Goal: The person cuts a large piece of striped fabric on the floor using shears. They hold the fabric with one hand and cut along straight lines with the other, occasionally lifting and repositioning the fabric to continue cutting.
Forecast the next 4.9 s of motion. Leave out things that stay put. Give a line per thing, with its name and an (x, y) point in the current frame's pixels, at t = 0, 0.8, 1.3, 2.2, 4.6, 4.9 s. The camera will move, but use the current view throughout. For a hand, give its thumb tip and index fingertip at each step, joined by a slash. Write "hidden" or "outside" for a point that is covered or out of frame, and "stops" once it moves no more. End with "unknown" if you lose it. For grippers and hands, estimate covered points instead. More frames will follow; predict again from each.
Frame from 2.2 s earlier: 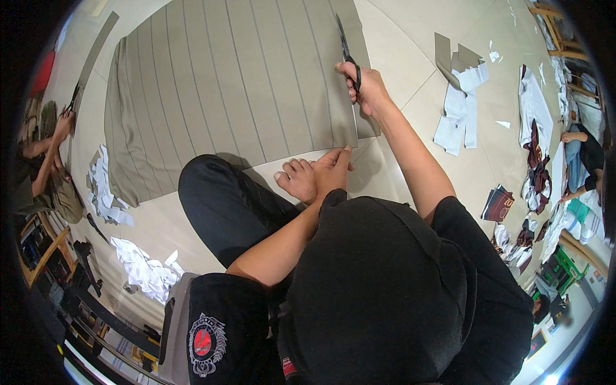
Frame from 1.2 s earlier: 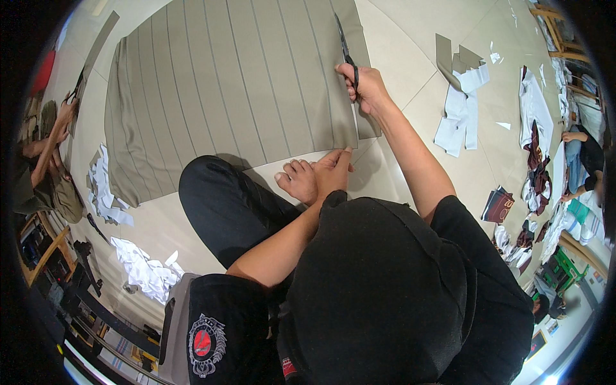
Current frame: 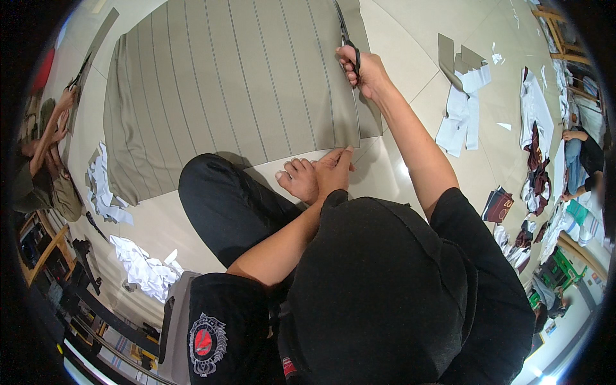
black-handled shears: (347, 41) (346, 42) (346, 42) (345, 28) (341, 25) (341, 19)
right hand: (338, 51)/(346, 62) (336, 53)/(344, 62) (335, 53)/(344, 62) (334, 36)/(342, 47) (329, 36)/(339, 42) (329, 27)/(337, 36)

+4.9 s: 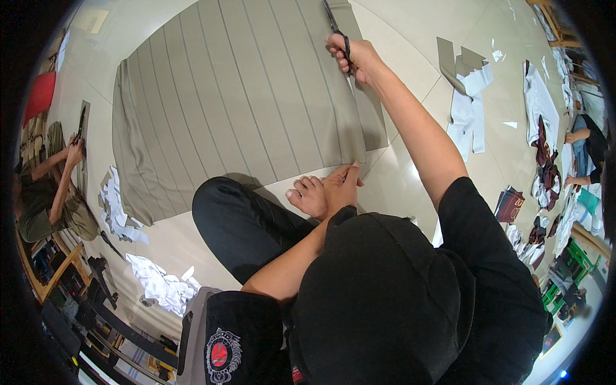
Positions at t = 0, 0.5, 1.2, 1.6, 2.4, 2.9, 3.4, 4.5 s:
black-handled shears: (338, 32) (335, 26) (335, 23) (333, 17) (333, 17) (331, 11) (329, 12) (330, 6)
right hand: (327, 41)/(336, 50) (324, 35)/(333, 43) (325, 34)/(334, 42) (321, 25)/(333, 35) (322, 27)/(331, 34) (318, 17)/(328, 26) (317, 22)/(328, 28) (314, 9)/(324, 18)

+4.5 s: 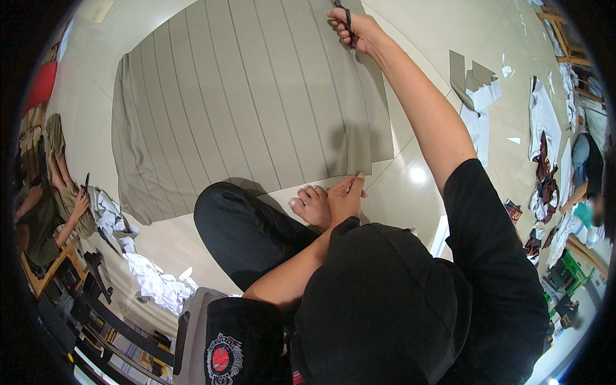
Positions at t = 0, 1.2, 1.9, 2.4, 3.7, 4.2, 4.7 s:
left hand: (363, 177)/(365, 180) (363, 180)/(364, 175) (382, 185)/(389, 154) stops
right hand: (327, 13)/(337, 22) (326, 6)/(336, 14) (327, 2)/(335, 10) (324, 1)/(332, 9) outside/(327, 5) stops

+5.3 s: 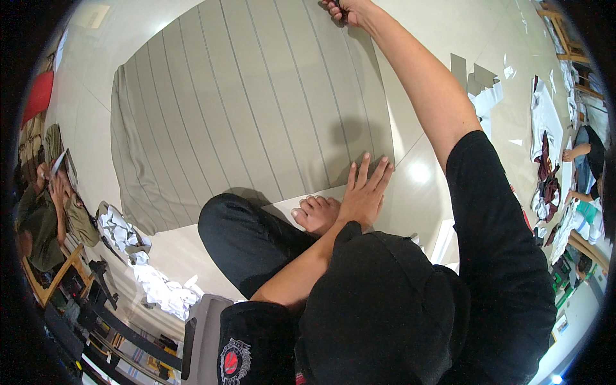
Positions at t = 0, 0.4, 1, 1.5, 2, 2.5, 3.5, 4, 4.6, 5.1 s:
black-handled shears: (341, 7) (342, 6) (374, 38) (549, 74) (388, 30) outside (340, 54) (348, 86) (396, 166) (384, 215)
large olive striped fabric: (243, 108) (243, 108) (243, 108) (249, 102) (273, 108) (266, 108) (258, 105) (258, 107) (281, 107) (281, 107)
narrow olive fabric strip: (371, 79) (371, 79) (383, 100) (487, 99) (450, 90) stops
right hand: outside/(323, 4) outside/(327, 3) (387, 61)/(388, 56) (537, 82)/(541, 78) (382, 52)/(399, 45) (320, 5)/outside outside (342, 107)/(365, 93) (381, 186)/(392, 189) (381, 232)/(383, 243)

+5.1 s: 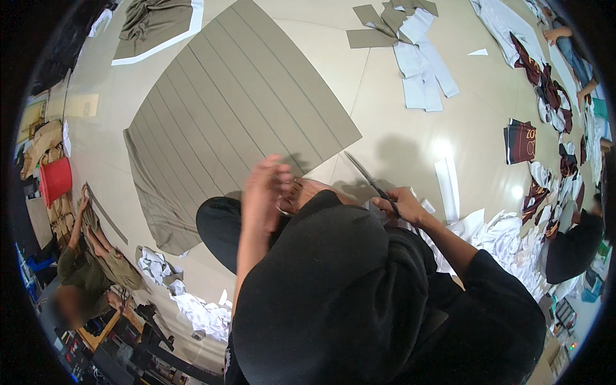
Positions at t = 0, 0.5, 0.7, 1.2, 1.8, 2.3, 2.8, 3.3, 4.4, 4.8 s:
black-handled shears: (372, 183) (357, 173) (360, 175) (359, 173) (359, 172) (360, 172) (360, 171) (360, 172) (361, 172) (356, 165)
left hand: (268, 166)/(273, 160) (331, 162)/(337, 164) (333, 161)/(338, 165) (301, 149)/(292, 143) (306, 157)/(278, 135) unknown
right hand: (374, 200)/(385, 212) (357, 194)/(369, 207) (358, 194)/(370, 206) (358, 193)/(372, 205) (359, 192)/(371, 204) (358, 192)/(371, 203) (359, 192)/(372, 203) (359, 192)/(371, 204) (360, 193)/(373, 202) (357, 187)/(366, 195)

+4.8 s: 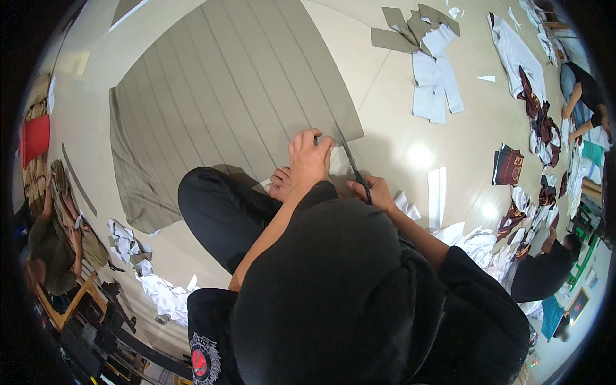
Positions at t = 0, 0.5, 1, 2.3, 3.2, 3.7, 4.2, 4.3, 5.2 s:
black-handled shears: (351, 161) (352, 156) (352, 156) (350, 147) (349, 147) (349, 147) (347, 138) stops
right hand: (350, 183)/(357, 193) (349, 177)/(356, 188) (348, 177)/(356, 188) (347, 167)/(354, 176) (345, 167)/(352, 177) (346, 167)/(353, 176) (343, 157)/(350, 166) stops

